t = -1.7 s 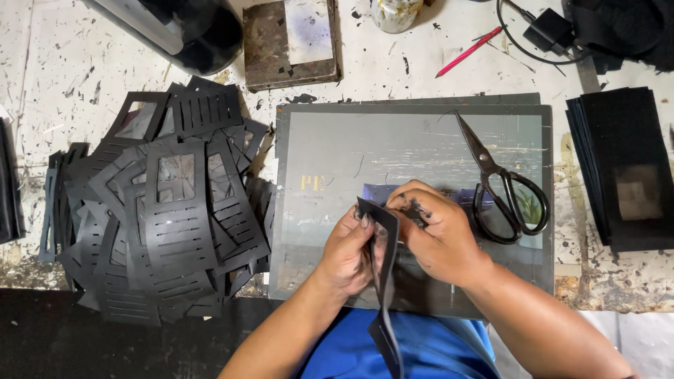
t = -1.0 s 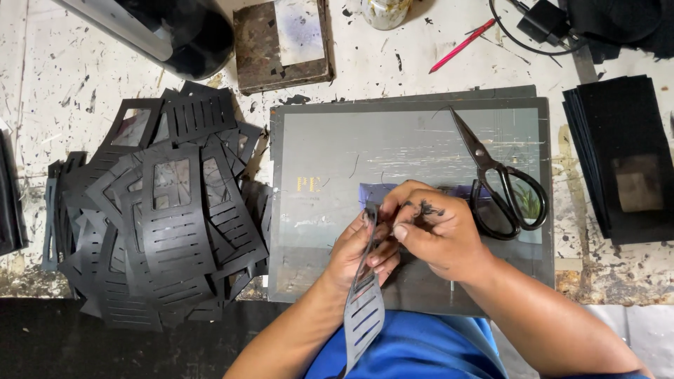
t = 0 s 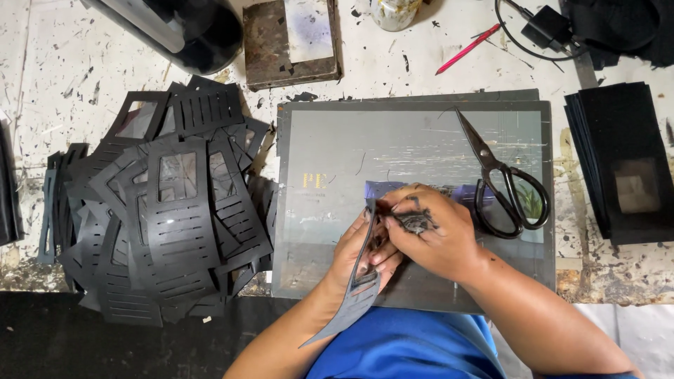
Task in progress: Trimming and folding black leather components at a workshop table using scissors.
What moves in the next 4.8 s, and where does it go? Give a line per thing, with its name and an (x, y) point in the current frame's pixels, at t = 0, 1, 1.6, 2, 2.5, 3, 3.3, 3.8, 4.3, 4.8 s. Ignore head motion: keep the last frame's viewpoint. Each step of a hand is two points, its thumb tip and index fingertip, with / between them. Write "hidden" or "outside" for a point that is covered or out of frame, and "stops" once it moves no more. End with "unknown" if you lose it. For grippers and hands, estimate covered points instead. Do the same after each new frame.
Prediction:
black leather wallet panel with window and card slots: (359, 279) (371, 278) (379, 286) (379, 282) (379, 284) (381, 286) (378, 284) (381, 284) (380, 260) (384, 257)
left hand: (372, 218)/(385, 209) (375, 210)/(377, 222) (378, 212)/(378, 221) (377, 211)/(375, 221) (373, 212)/(372, 221) (372, 212)/(372, 222) (366, 210)/(368, 220) (372, 214)/(372, 216) (356, 207)/(359, 207) (353, 207)/(363, 207)
right hand: (388, 216)/(398, 212) (391, 215)/(400, 217) (385, 215)/(405, 221) (382, 213)/(406, 219) (384, 216)/(404, 219) (386, 215)/(408, 219) (393, 212)/(414, 217) (389, 219)/(408, 218) (387, 212)/(382, 199) (411, 201)/(410, 212)

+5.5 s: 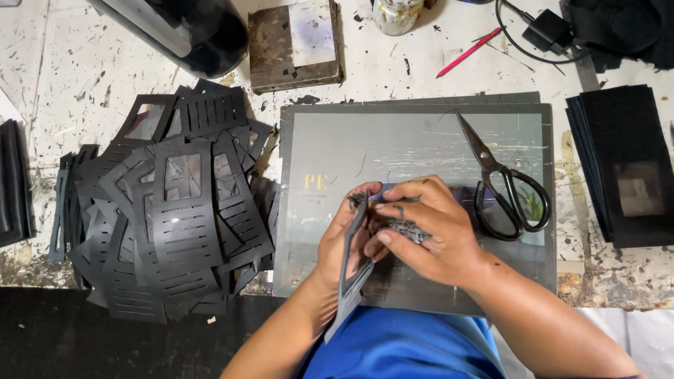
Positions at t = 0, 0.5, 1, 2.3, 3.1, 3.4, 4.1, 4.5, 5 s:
black leather wallet panel with window and card slots: (351, 276) (392, 289) (369, 282) (385, 280) (389, 280) (389, 278) (377, 231) (380, 244) (378, 247)
left hand: (362, 214)/(377, 189) (372, 226)/(379, 223) (366, 220)/(372, 226) (377, 216)/(376, 215) (377, 213)/(378, 215) (373, 211)/(375, 212) (326, 199)/(342, 180) (355, 210)/(365, 209) (349, 215)/(355, 217)
right hand: (383, 228)/(384, 211) (405, 231)/(407, 232) (401, 235)/(407, 231) (390, 226)/(407, 232) (394, 221)/(415, 219) (399, 219)/(417, 210) (388, 211)/(388, 231) (386, 219)/(395, 243) (393, 226)/(385, 239)

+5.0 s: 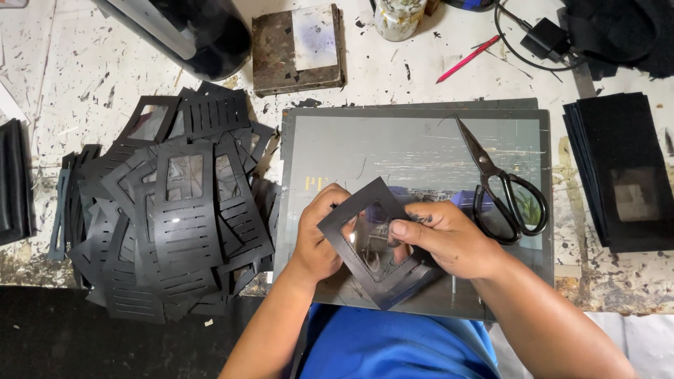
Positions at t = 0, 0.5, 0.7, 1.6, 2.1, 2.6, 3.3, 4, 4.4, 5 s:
black leather wallet panel with window and card slots: (381, 246) (362, 212) (355, 223) (367, 243) (356, 257) (348, 271) (351, 270) (321, 239) (322, 247) (319, 255)
black scissors: (495, 180) (495, 180) (495, 180) (495, 180) (495, 180) (495, 180) (495, 180) (493, 181) (491, 204) (411, 279)
left hand: (354, 214)/(358, 217) (381, 235)/(359, 171) (342, 217)/(362, 190) (371, 233)/(369, 233) (367, 235)/(355, 247) (366, 258)/(350, 260) (371, 251)/(360, 258) (330, 210)/(321, 221) (336, 219)/(328, 230) (339, 228)/(325, 243)
right hand: (396, 226)/(388, 239) (368, 242)/(376, 222) (360, 254)/(362, 229) (396, 214)/(394, 211) (413, 200)/(410, 191) (380, 242)/(394, 247) (390, 235)/(375, 222) (491, 212)/(523, 190) (477, 243)/(485, 236) (437, 311)/(418, 299)

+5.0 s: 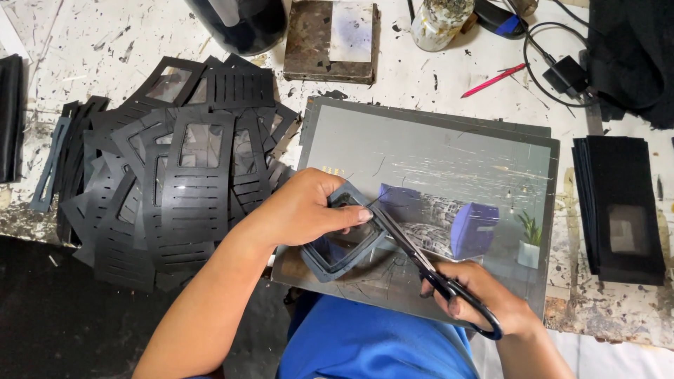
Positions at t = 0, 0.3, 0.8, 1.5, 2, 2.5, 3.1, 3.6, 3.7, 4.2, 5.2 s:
black leather wallet panel with window and card slots: (342, 238) (341, 239) (343, 243) (356, 239) (402, 262) outside (656, 193) (633, 216) (638, 219) (626, 227) (606, 213)
black scissors: (432, 274) (433, 273) (430, 272) (472, 217) (501, 224) (501, 224) (501, 224) (501, 224) (501, 224) (501, 224) (478, 222)
left hand: (367, 214)/(350, 227) (366, 218)/(354, 228) (367, 222)/(357, 230) (374, 218)/(365, 226) (427, 264)/(423, 249) (404, 267)/(403, 202) (398, 280)/(414, 242) (398, 283)/(408, 244) (400, 283)/(408, 246) (397, 284)/(405, 247) (320, 233)/(319, 221)
right hand: (455, 307)/(425, 297) (453, 305)/(425, 296) (440, 305)/(426, 291) (475, 240)/(489, 227) (432, 280)/(430, 258) outside (644, 203)/outside (602, 176)/(649, 133) (606, 176)/(646, 136) (592, 177)/(627, 139) (485, 256)/(509, 236)

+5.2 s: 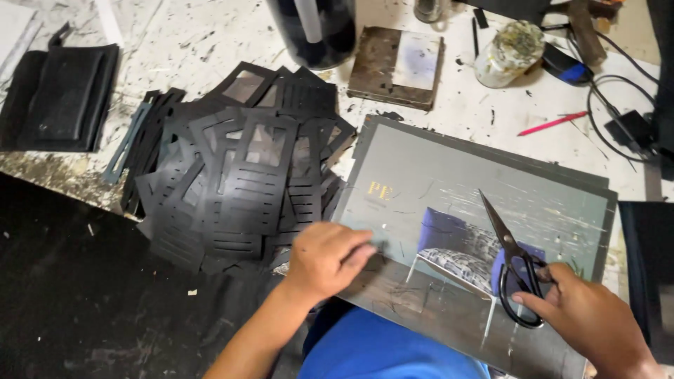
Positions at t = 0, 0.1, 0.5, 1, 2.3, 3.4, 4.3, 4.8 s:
black scissors: (515, 263) (513, 258) (517, 247) (527, 238) stops
black leather wallet panel with window and card slots: (258, 174) (258, 174) (254, 182) (373, 218) (380, 277) (412, 293) (412, 291) (400, 293)
left hand: (369, 247)/(368, 236) (322, 209)/(303, 182) (259, 181)/(226, 163) (347, 238)/(337, 227) (421, 218)/(433, 211) (427, 237)/(424, 239) stops
right hand: (520, 297)/(546, 282) (521, 289)/(543, 277) (524, 265)/(544, 254) (446, 267)/(438, 229) (469, 241)/(479, 220) (457, 225)/(453, 228) (467, 236)/(468, 243) (489, 240)/(484, 237)

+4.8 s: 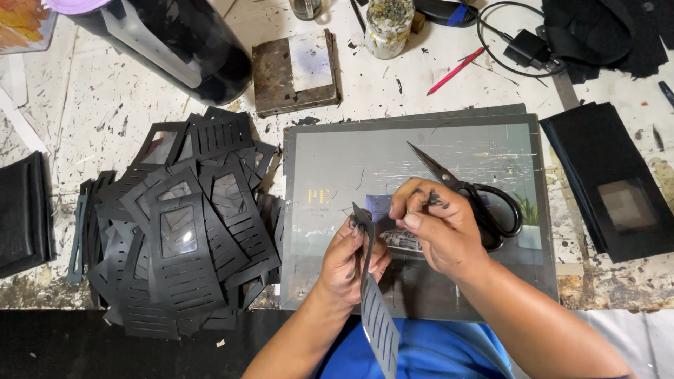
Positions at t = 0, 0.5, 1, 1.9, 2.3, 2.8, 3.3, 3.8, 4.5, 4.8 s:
black leather wallet panel with window and card slots: (372, 286) (372, 287) (377, 287) (339, 284) (353, 296) (357, 290) (350, 289) (365, 284) stops
left hand: (362, 233)/(362, 230) (363, 235)/(365, 229) (368, 235)/(368, 233) (351, 225)/(371, 213) (368, 233)/(379, 234) (364, 230)/(368, 229) (360, 228)/(363, 227) (367, 228)/(370, 226) stops
right hand: (407, 222)/(407, 217) (382, 222)/(379, 220) (385, 223)/(383, 231) (377, 222)/(377, 205) (378, 221)/(374, 221) (390, 234)/(392, 236) (386, 220)/(389, 212) (380, 228)/(390, 230) (384, 223)/(393, 225) (380, 224)/(393, 225)

